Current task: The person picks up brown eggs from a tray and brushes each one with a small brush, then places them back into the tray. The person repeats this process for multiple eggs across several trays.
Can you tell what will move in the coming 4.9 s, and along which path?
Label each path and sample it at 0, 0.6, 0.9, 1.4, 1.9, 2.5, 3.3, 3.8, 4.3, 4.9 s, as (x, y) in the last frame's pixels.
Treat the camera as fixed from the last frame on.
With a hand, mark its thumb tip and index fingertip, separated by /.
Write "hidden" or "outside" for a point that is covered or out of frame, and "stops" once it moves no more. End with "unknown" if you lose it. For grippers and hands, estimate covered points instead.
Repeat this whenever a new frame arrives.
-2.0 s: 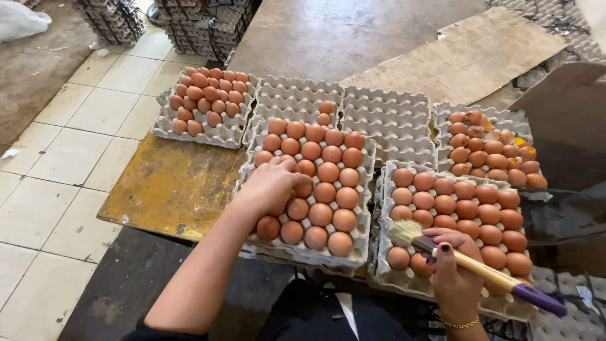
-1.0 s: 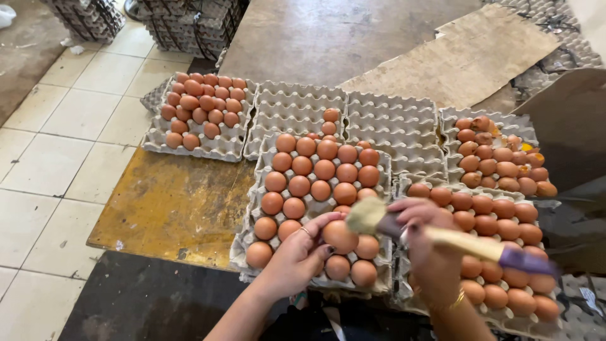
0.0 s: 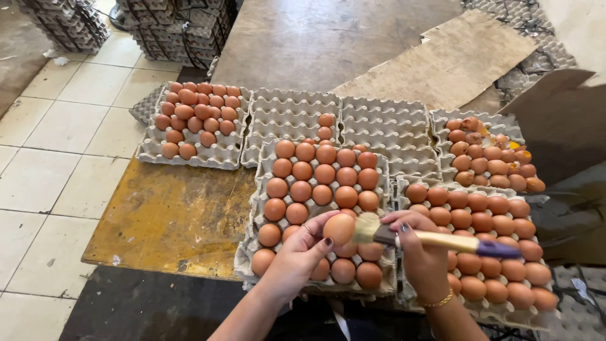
small brush with purple-tipped wooden handle: (436, 240) (462, 255) (440, 245) (458, 256) (419, 276) (427, 242) (443, 208) (464, 284) (448, 217) (446, 237)
brown egg: (339, 229) (338, 237) (343, 242) (340, 238) (341, 229) (335, 229) (345, 244) (345, 245) (354, 251) (320, 213)
left hand: (333, 237)/(340, 212) (334, 245)/(328, 226) (342, 248)/(346, 217) (336, 241)/(329, 209) (327, 223)/(349, 218) (324, 223)/(344, 218) (342, 246)/(342, 218) (353, 257)/(340, 223) (349, 262)/(349, 228) (318, 220)/(320, 197)
right hand: (403, 224)/(392, 232) (430, 227)/(417, 232) (406, 232)/(402, 243) (424, 229)/(412, 234) (381, 259)/(378, 255) (391, 227)/(387, 236) (418, 194)/(400, 211) (419, 260)/(408, 260) (418, 201)/(403, 210) (421, 221)/(408, 233)

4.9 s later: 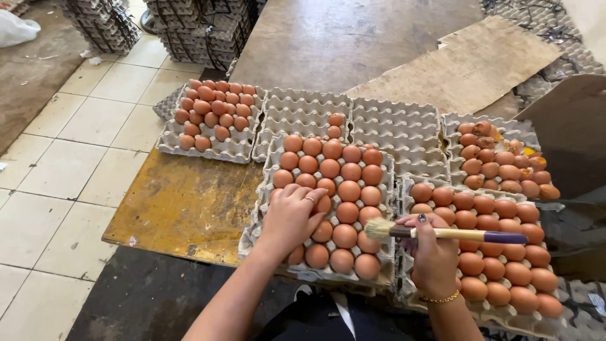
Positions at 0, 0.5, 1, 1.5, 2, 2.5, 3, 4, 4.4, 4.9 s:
small brush with purple-tipped wooden handle: (445, 233) (462, 241) (458, 234) (434, 244) (431, 217) (448, 213) (439, 244) (451, 262) (435, 254) (464, 226)
brown egg: (300, 204) (299, 204) (342, 229) (340, 228) (347, 234) (349, 240) (345, 233) (339, 232) (342, 232) (344, 235)
left hand: (321, 212)/(324, 189) (292, 208)/(306, 197) (331, 231)/(351, 210) (337, 240)/(352, 203) (332, 246)/(354, 209) (338, 248)/(353, 218) (346, 246)/(351, 212) (339, 230)/(335, 217) (333, 222)/(353, 226) (331, 221)/(356, 218)
right hand: (421, 217)/(408, 227) (440, 222)/(422, 232) (425, 211)/(416, 215) (401, 228)/(386, 231) (402, 207)/(388, 218) (426, 196)/(409, 211) (409, 227)/(397, 238) (415, 229)/(409, 238) (406, 226)/(402, 232) (438, 203)/(419, 214)

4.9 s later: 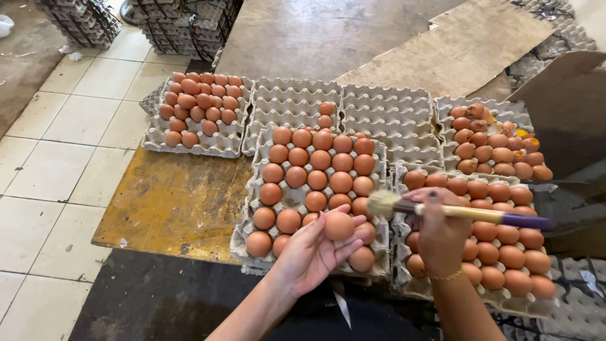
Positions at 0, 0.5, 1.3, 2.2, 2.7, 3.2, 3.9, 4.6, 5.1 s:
small brush with purple-tipped wooden handle: (458, 212) (422, 228) (449, 227) (436, 229) (404, 218) (403, 217) (377, 247) (368, 259) (349, 269)
brown egg: (338, 226) (337, 243) (295, 196) stops
brown egg: (270, 193) (270, 193) hidden (272, 190) (311, 220) (301, 211) (299, 212) (292, 212) (291, 208)
left hand: (324, 213)/(349, 209) (329, 230)/(350, 211) (306, 204)/(300, 179) (271, 197)/(269, 181) (302, 226)/(316, 204) (293, 217)/(305, 196) (289, 207)/(307, 190) (285, 203)/(292, 200) (276, 195)/(324, 200)
right hand: (432, 190)/(413, 202) (394, 214)/(382, 227) (424, 208)/(410, 219) (411, 209)/(397, 221) (372, 207)/(361, 217) (372, 196)/(368, 201) (348, 224)/(342, 231) (341, 249)/(339, 241) (317, 253)/(315, 247)

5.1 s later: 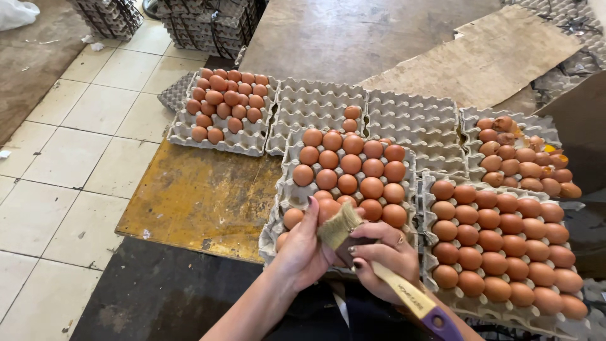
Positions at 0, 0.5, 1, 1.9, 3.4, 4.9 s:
small brush with purple-tipped wooden handle: (390, 279) (449, 270) (459, 270) (444, 226) (452, 213) (428, 244)
brown egg: (328, 213) (302, 192) stops
brown egg: (294, 219) (294, 219) (295, 219) (336, 225) (345, 228) (338, 228)
left hand: (313, 198)/(358, 207) (311, 193)/(299, 184) (301, 209)/(284, 205) (322, 229)/(330, 208) (335, 231)/(341, 204) (307, 215)/(327, 208)
right hand: (357, 261)/(354, 254) (423, 242)/(415, 244) (436, 240)/(427, 244) (416, 207)/(400, 217) (428, 200)/(408, 209) (392, 226)/(382, 237)

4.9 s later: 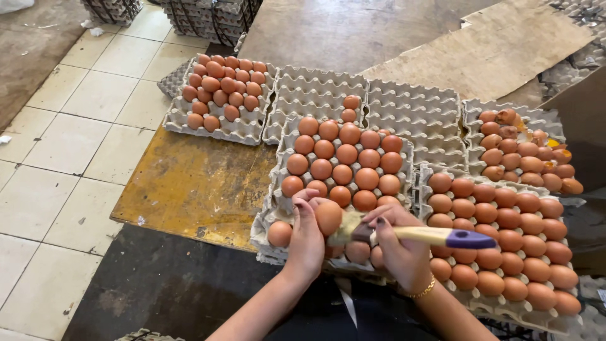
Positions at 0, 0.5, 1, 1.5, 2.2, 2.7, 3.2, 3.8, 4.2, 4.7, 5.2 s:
small brush with purple-tipped wooden handle: (417, 234) (426, 243) (448, 247) (457, 253) (437, 236) (410, 250) (411, 258) (404, 249) (456, 227) (414, 261) (412, 260)
brown egg: (327, 217) (327, 214) (292, 198) (290, 203) (288, 209) stops
brown egg: (310, 213) (310, 213) (310, 213) (309, 212) (341, 225) (342, 223) (339, 221) (339, 224) (340, 222) (332, 218) (336, 217)
left hand: (295, 204)/(318, 197) (313, 207)/(314, 203) (297, 204)/(287, 189) (303, 219)/(314, 211) (332, 236)/(341, 205) (337, 230)/(342, 205) (339, 231)/(338, 205) (339, 235)/(336, 206) (339, 235)/(335, 191) (329, 221)/(339, 205) (325, 214)/(340, 202)
right hand: (381, 216)/(371, 227) (392, 219)/(386, 226) (421, 216)/(412, 220) (432, 225)/(422, 225) (399, 220)/(388, 228) (381, 226)/(378, 221) (382, 234)/(375, 228) (377, 225)/(370, 223) (433, 200)/(408, 204) (375, 245)/(369, 246) (372, 238)/(367, 245)

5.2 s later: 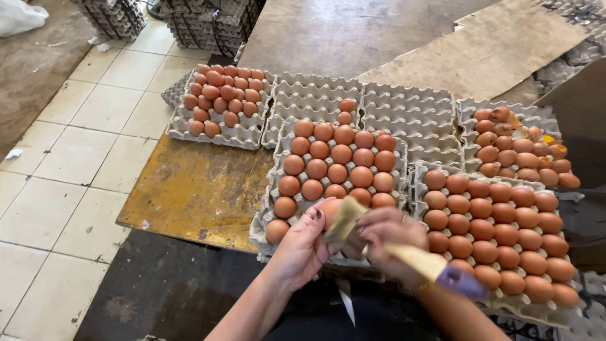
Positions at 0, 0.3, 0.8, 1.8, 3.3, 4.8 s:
small brush with purple-tipped wooden handle: (405, 252) (429, 251) (433, 271) (454, 240) (465, 228) (460, 237)
brown egg: (332, 214) (334, 215) (343, 224) (347, 226) (349, 227) (338, 234)
left hand: (321, 211)/(335, 200) (323, 211)/(331, 206) (332, 214)/(348, 210) (332, 213)/(335, 206) (324, 198)/(351, 209) (350, 233)/(352, 213)
right hand: (366, 232)/(361, 239) (389, 229)/(384, 233) (399, 247)/(385, 255) (420, 213)/(413, 220) (426, 200)/(417, 216) (426, 211)/(413, 219)

